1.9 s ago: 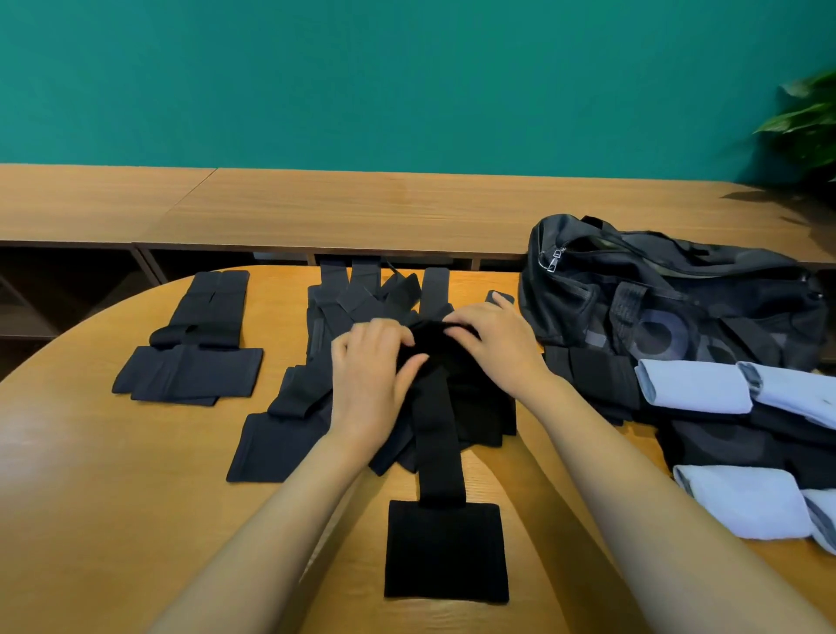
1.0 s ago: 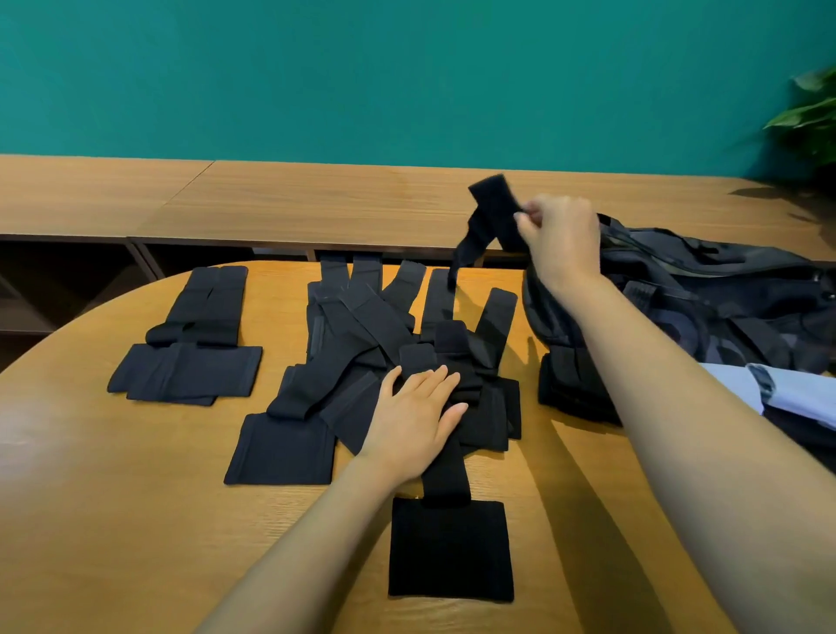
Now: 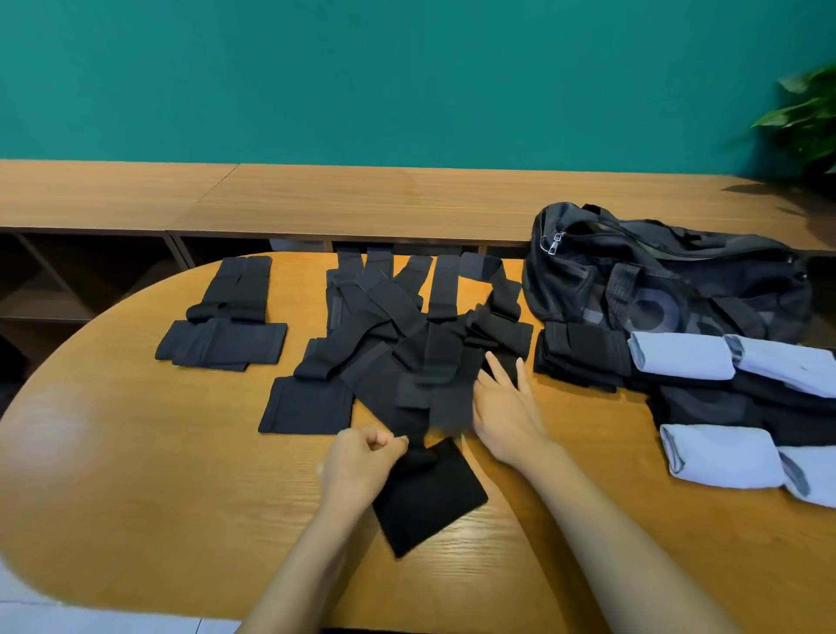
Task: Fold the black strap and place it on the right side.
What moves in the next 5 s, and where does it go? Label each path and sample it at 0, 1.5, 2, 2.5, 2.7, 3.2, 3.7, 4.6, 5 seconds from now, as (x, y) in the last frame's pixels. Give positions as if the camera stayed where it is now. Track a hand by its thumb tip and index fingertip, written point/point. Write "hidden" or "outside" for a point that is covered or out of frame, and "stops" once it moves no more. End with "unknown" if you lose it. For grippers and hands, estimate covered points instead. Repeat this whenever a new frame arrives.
black strap with wide cuff: (423, 473) (412, 486) (393, 483) (389, 486) (384, 485) (375, 472) (377, 472) (460, 533) (445, 530)
left hand: (404, 434)/(403, 461) (392, 380)/(391, 408) (447, 356)/(442, 320) (441, 317)/(442, 321) (424, 294)/(429, 299) (392, 236)/(384, 219) (374, 339)/(364, 313) (419, 476)/(415, 462) (416, 465)/(404, 471)
right hand: (466, 389)/(461, 367) (451, 364)/(450, 359) (445, 347)/(438, 343) (473, 336)/(466, 334) (479, 332)/(467, 336) (482, 276)/(481, 243) (463, 363)/(460, 326) (490, 512)/(477, 496) (436, 520)/(433, 487)

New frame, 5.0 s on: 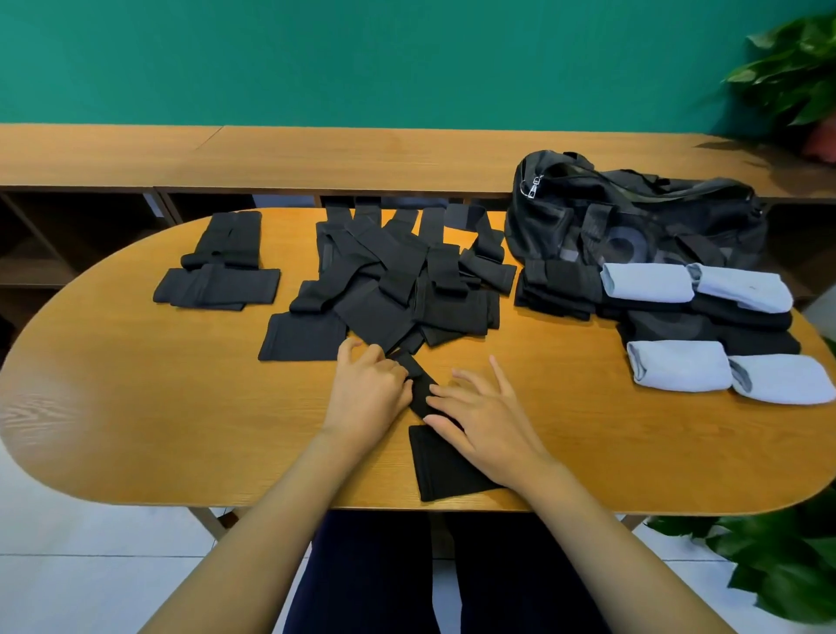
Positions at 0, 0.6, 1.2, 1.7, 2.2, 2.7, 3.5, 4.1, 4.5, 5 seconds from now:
black strap with wide cuff: (435, 438) (457, 408) (470, 416) (468, 425) (471, 438) (472, 407) (464, 405) (465, 409) (469, 418) (470, 406)
left hand: (408, 380)/(397, 387) (444, 269)/(443, 244) (448, 449)/(452, 423) (453, 481)/(448, 437) (456, 492)/(444, 457) (442, 399)/(424, 375) (471, 456)/(463, 396) (469, 450)/(464, 414) (472, 448)/(465, 426) (465, 388)/(456, 376)
right hand: (427, 410)/(424, 398) (455, 400)/(453, 359) (507, 442)/(492, 414) (489, 491)/(487, 441) (505, 475)/(501, 458) (498, 387)/(493, 382) (477, 443)/(468, 399) (477, 456)/(473, 415) (489, 445)/(491, 425) (488, 389)/(487, 377)

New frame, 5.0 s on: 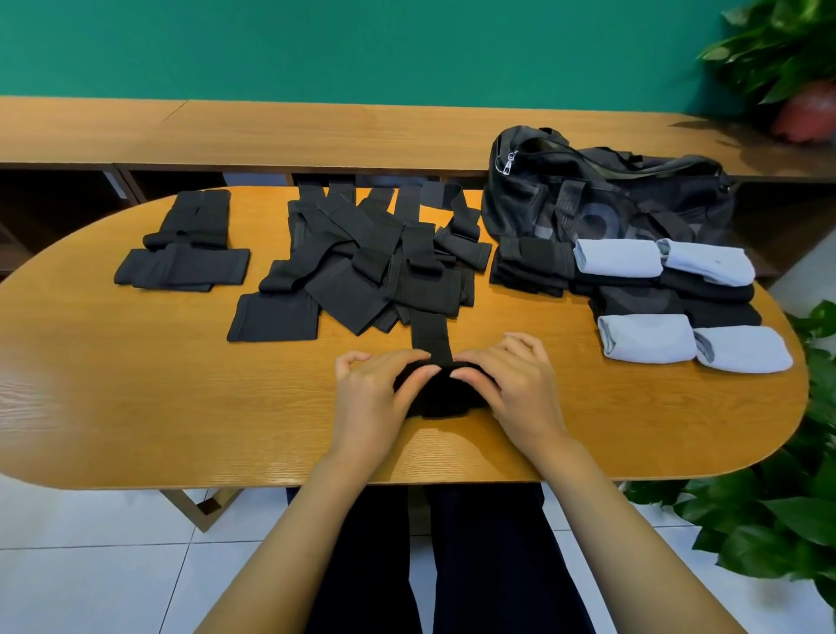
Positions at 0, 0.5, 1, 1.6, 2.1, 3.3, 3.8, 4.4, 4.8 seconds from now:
black strap with wide cuff: (440, 379) (440, 376) (435, 394) (438, 385) (436, 373) (527, 244) (536, 245) stops
left hand: (435, 361)/(427, 351) (430, 367)/(421, 331) (439, 434)/(434, 378) (427, 378)/(419, 364) (419, 356)/(406, 323) (365, 336)/(354, 316) (365, 336)/(359, 320) (362, 336)/(361, 321) (358, 336)/(360, 322)
right hand: (458, 363)/(458, 351) (459, 355)/(452, 334) (447, 439)/(440, 380) (458, 377)/(458, 376) (470, 343)/(474, 312) (518, 267)/(536, 249) (484, 286)/(486, 266) (436, 315)/(431, 303) (421, 323)/(428, 299)

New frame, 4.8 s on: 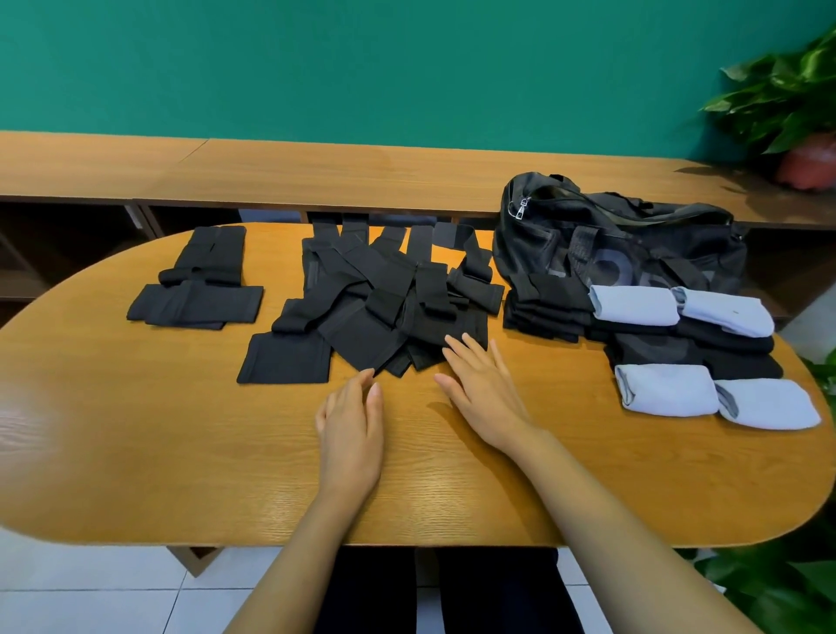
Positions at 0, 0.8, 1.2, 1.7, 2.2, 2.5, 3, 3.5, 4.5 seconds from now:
black strap with wide cuff: (441, 322) (443, 428) (445, 418) (443, 427) (453, 439) (450, 413) (444, 415) (443, 417) (450, 446)
left hand: (372, 383)/(373, 367) (413, 437)/(414, 414) (425, 487)/(424, 434) (412, 469)/(414, 453) (428, 464)/(423, 429) (419, 414)/(403, 375) (438, 438)/(428, 387) (446, 469)/(441, 419) (444, 479)/(437, 463)
right hand: (436, 371)/(442, 343) (464, 497)/(452, 484) (480, 470)/(469, 431) (483, 476)/(477, 447) (500, 449)/(493, 429) (484, 401)/(485, 391) (463, 426)/(456, 385) (457, 475)/(446, 421) (472, 479)/(469, 459)

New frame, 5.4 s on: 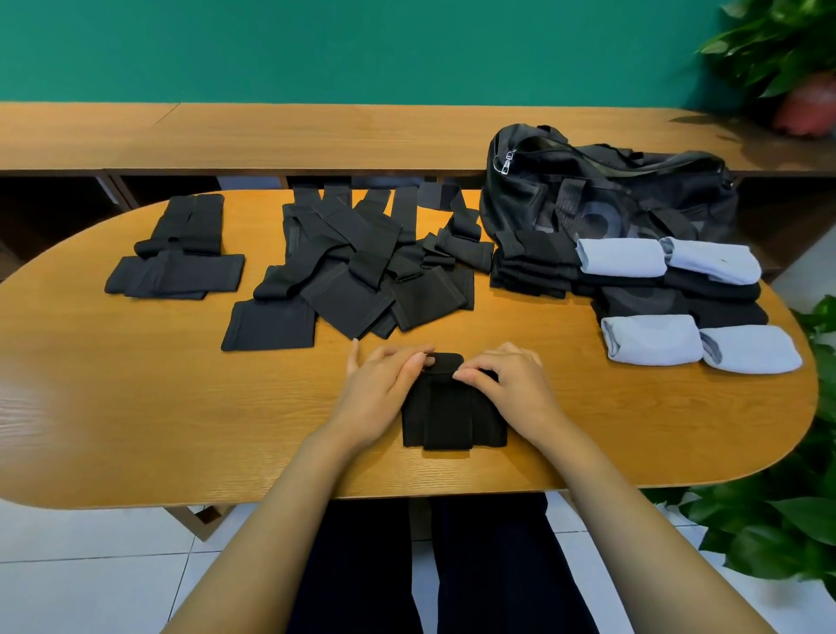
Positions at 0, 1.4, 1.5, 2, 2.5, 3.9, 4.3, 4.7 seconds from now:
black strap with wide cuff: (451, 408) (435, 398) (436, 399) (437, 384) (431, 388) (561, 316) stops
left hand: (416, 349)/(436, 346) (421, 427)/(424, 390) (424, 433)/(424, 396) (413, 380)/(386, 407) (421, 422)/(414, 366) (413, 366)/(408, 344) (401, 349)/(387, 321) (397, 347)/(386, 318)
right hand: (454, 365)/(449, 369) (455, 433)/(449, 391) (460, 426)/(453, 394) (451, 352)/(452, 351) (457, 372)/(453, 346) (531, 344)/(553, 341) (451, 337)/(461, 307) (429, 349)/(439, 315)

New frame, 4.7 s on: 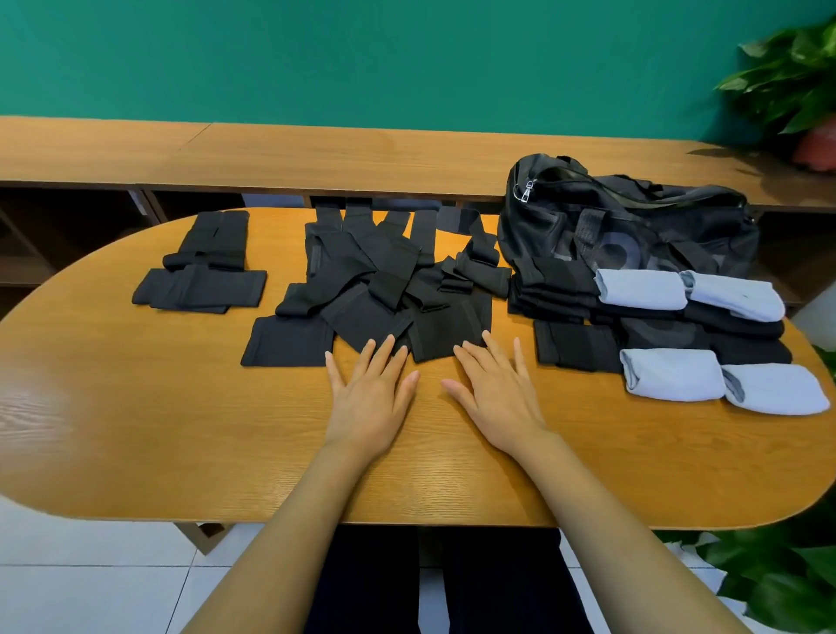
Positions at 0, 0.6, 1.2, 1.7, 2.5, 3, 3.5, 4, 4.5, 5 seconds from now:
black strap with wide cuff: (444, 327) (457, 397) (446, 378) (445, 368) (433, 365) (432, 359) (431, 368) (432, 354) (435, 343) (446, 364)
black strap with wide cuff: (293, 332) (293, 332) (293, 332) (289, 306) (287, 318) (291, 319) (286, 315) (278, 307) (276, 312) (295, 308)
left hand: (414, 371)/(403, 340) (413, 370)/(403, 341) (405, 288)/(403, 271) (404, 244)/(407, 241) (381, 291)/(387, 290) (393, 289)/(403, 269) (375, 292)/(392, 285) (393, 250)/(402, 251) (363, 245)/(376, 252) (409, 311)/(413, 287)
right hand: (446, 374)/(456, 340) (479, 433)/(476, 436) (449, 313)/(444, 299) (423, 291)/(435, 271) (405, 281)/(427, 248) (424, 272)/(425, 269) (404, 247)/(421, 237) (426, 241)/(417, 242) (453, 279)/(449, 268) (465, 252)/(475, 225)

